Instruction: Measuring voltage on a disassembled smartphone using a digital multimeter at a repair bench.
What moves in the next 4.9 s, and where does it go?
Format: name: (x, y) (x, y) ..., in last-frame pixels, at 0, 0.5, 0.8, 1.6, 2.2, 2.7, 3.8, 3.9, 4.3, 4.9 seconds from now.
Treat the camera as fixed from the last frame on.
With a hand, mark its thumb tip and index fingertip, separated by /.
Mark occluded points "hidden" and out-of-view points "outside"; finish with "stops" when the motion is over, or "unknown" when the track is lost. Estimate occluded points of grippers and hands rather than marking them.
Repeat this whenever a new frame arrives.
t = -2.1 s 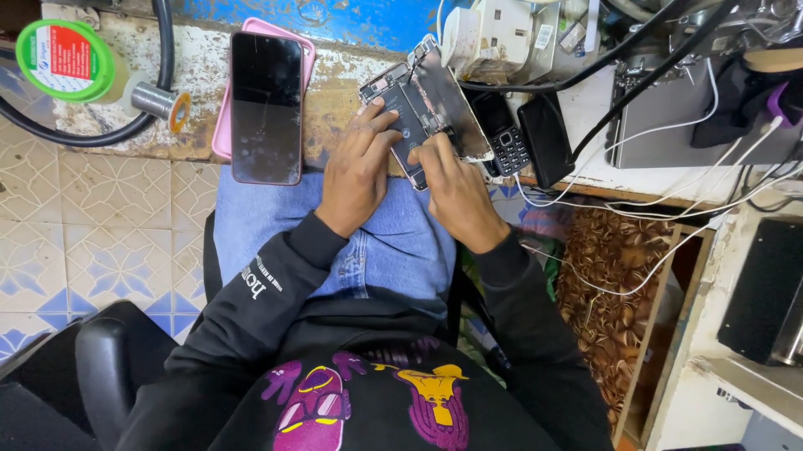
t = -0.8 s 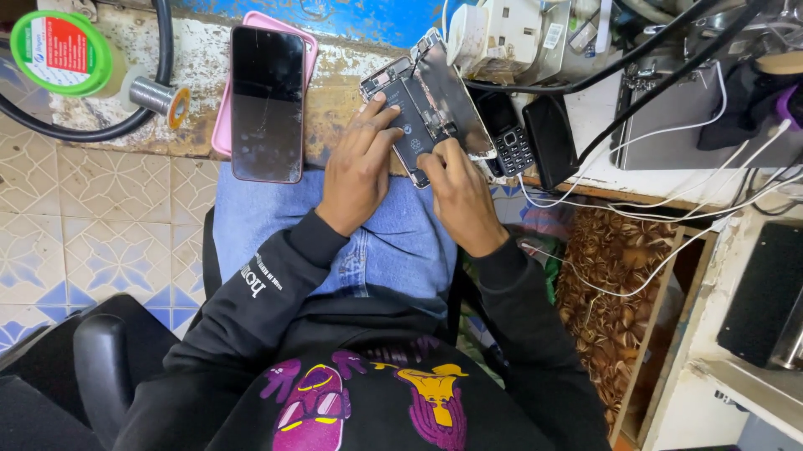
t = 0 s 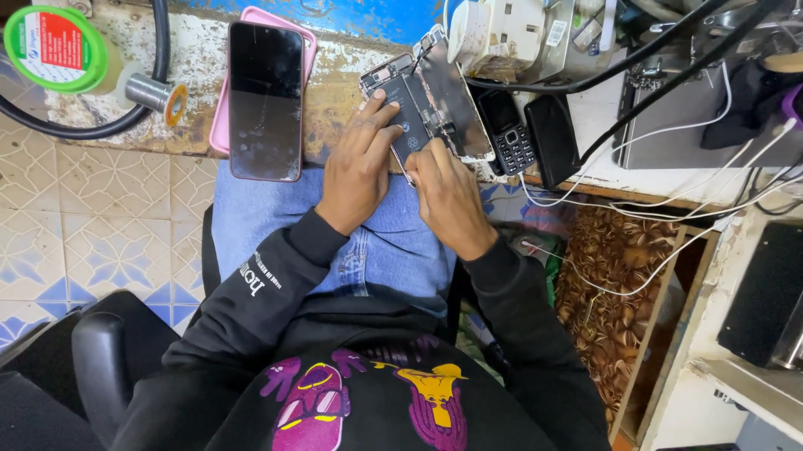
left hand: (394, 140)/(403, 130) (394, 139)/(403, 131) (393, 140)/(403, 132) (393, 139)/(403, 129) (395, 140)/(402, 128) (442, 155)/(435, 147) (433, 157)/(428, 157) (434, 157)/(429, 156) (425, 167)/(427, 157) (425, 170)/(430, 154)
right hand: (410, 170)/(410, 169) (416, 174)/(414, 170) (426, 166)/(423, 156) (430, 164)/(425, 163) (443, 169)/(434, 160) (451, 163)/(447, 151) stops

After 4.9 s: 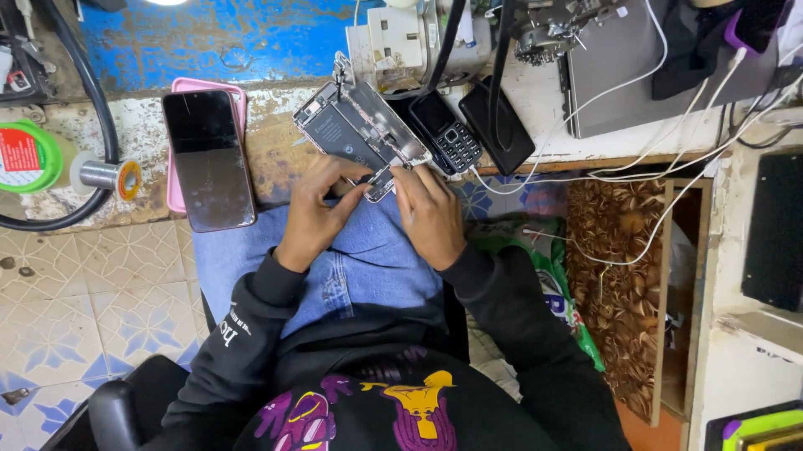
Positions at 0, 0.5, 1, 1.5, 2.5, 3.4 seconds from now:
left hand: (370, 186)/(369, 170) (356, 181)/(353, 168) (339, 171)/(347, 166) (371, 179)/(363, 164) (370, 182)/(364, 162) (344, 238)/(342, 255)
right hand: (396, 178)/(390, 166) (395, 179)/(390, 166) (395, 178)/(391, 166) (394, 178)/(390, 166) (392, 181)/(387, 168) (354, 242)/(365, 243)

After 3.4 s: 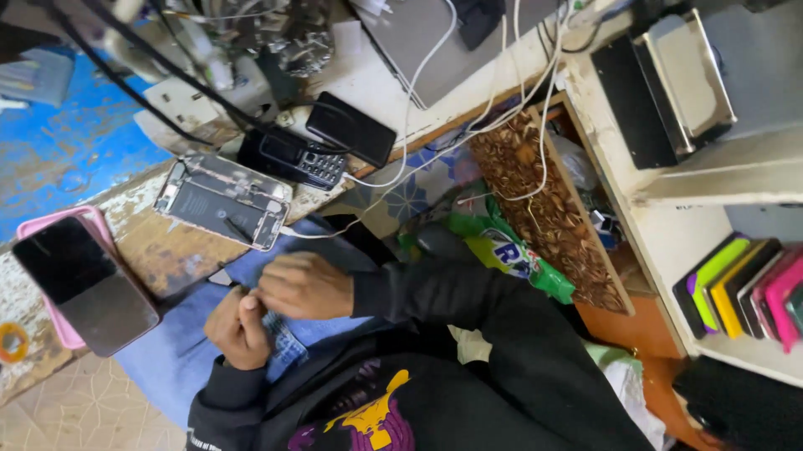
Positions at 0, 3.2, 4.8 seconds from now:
left hand: (249, 297)/(261, 312) outside outside
right hand: (258, 295)/(273, 291) (239, 351)/(234, 343) (634, 207)/(596, 190)

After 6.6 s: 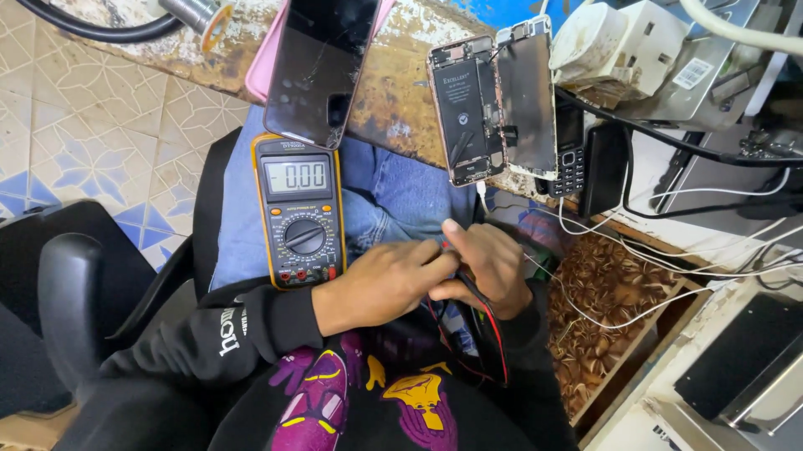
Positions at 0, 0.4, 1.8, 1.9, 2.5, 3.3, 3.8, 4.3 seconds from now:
red test probe with lead: (467, 278) (501, 216) (502, 191) stops
black test probe with lead: (452, 259) (413, 236) (443, 199) stops
left hand: (438, 273)/(448, 260) (438, 231)/(448, 221) (452, 191)/(465, 181) stops
right hand: (429, 288)/(447, 219) (505, 225)/(509, 215) (496, 186)/(498, 181) stops

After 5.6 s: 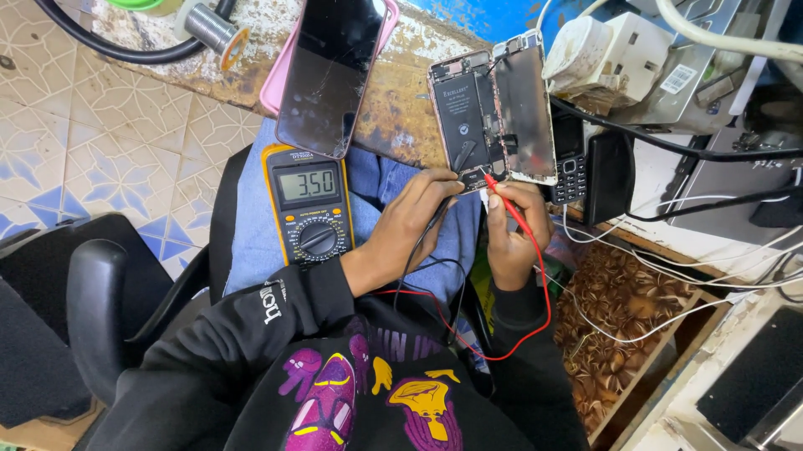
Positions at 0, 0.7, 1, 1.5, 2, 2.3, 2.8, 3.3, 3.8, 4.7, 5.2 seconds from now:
red test probe with lead: (501, 194) (500, 194) (500, 194) (500, 194) (500, 194) (499, 194) (500, 194) (499, 194) (500, 194) (486, 216) (461, 239)
black test probe with lead: (442, 207) (442, 206) (442, 207) (443, 207) (443, 207) (444, 206) (443, 206) (442, 207) (442, 207) (464, 253) (480, 257)
left hand: (454, 201)/(464, 189) (453, 200)/(464, 189) (453, 201)/(464, 189) (453, 201)/(465, 189) (453, 201)/(465, 189) (452, 201)/(465, 190) (452, 201)/(463, 190) (452, 200)/(465, 189) (452, 200)/(465, 189) (455, 228)/(476, 216) (453, 223)/(467, 208)
right hand: (496, 193)/(498, 188) (497, 194)/(498, 188) (496, 194)/(498, 189) (496, 194)/(498, 189) (497, 194)/(498, 188) (497, 194)/(498, 189) (496, 194)/(498, 189) (497, 193)/(498, 189) (498, 194)/(499, 189) (466, 223)/(468, 200) (470, 232)/(471, 224)

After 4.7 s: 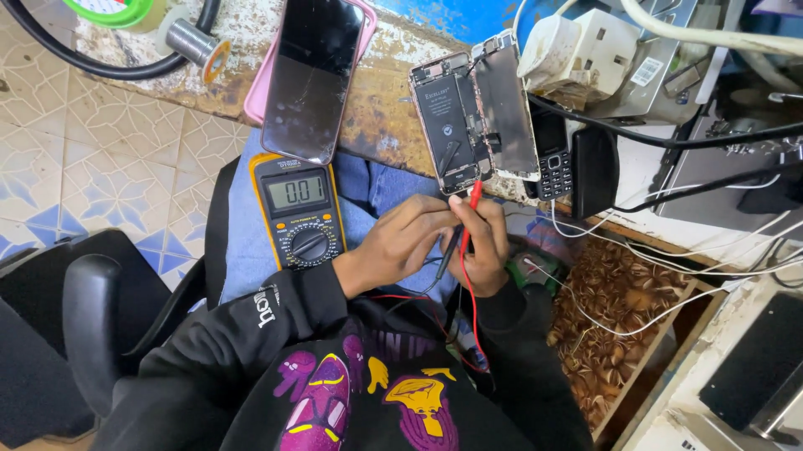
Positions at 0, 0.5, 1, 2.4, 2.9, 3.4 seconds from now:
red test probe with lead: (470, 213) (446, 238) (421, 224) (435, 195) stops
black test probe with lead: (449, 251) (468, 254) (500, 219) (494, 211) stops
left hand: (440, 227)/(459, 214) (438, 222)/(452, 206) (444, 215)/(455, 201) (441, 193)/(446, 187) stops
right hand: (452, 222)/(452, 198) (457, 231)/(458, 222) (505, 209)/(493, 196) (482, 188)/(483, 189) stops

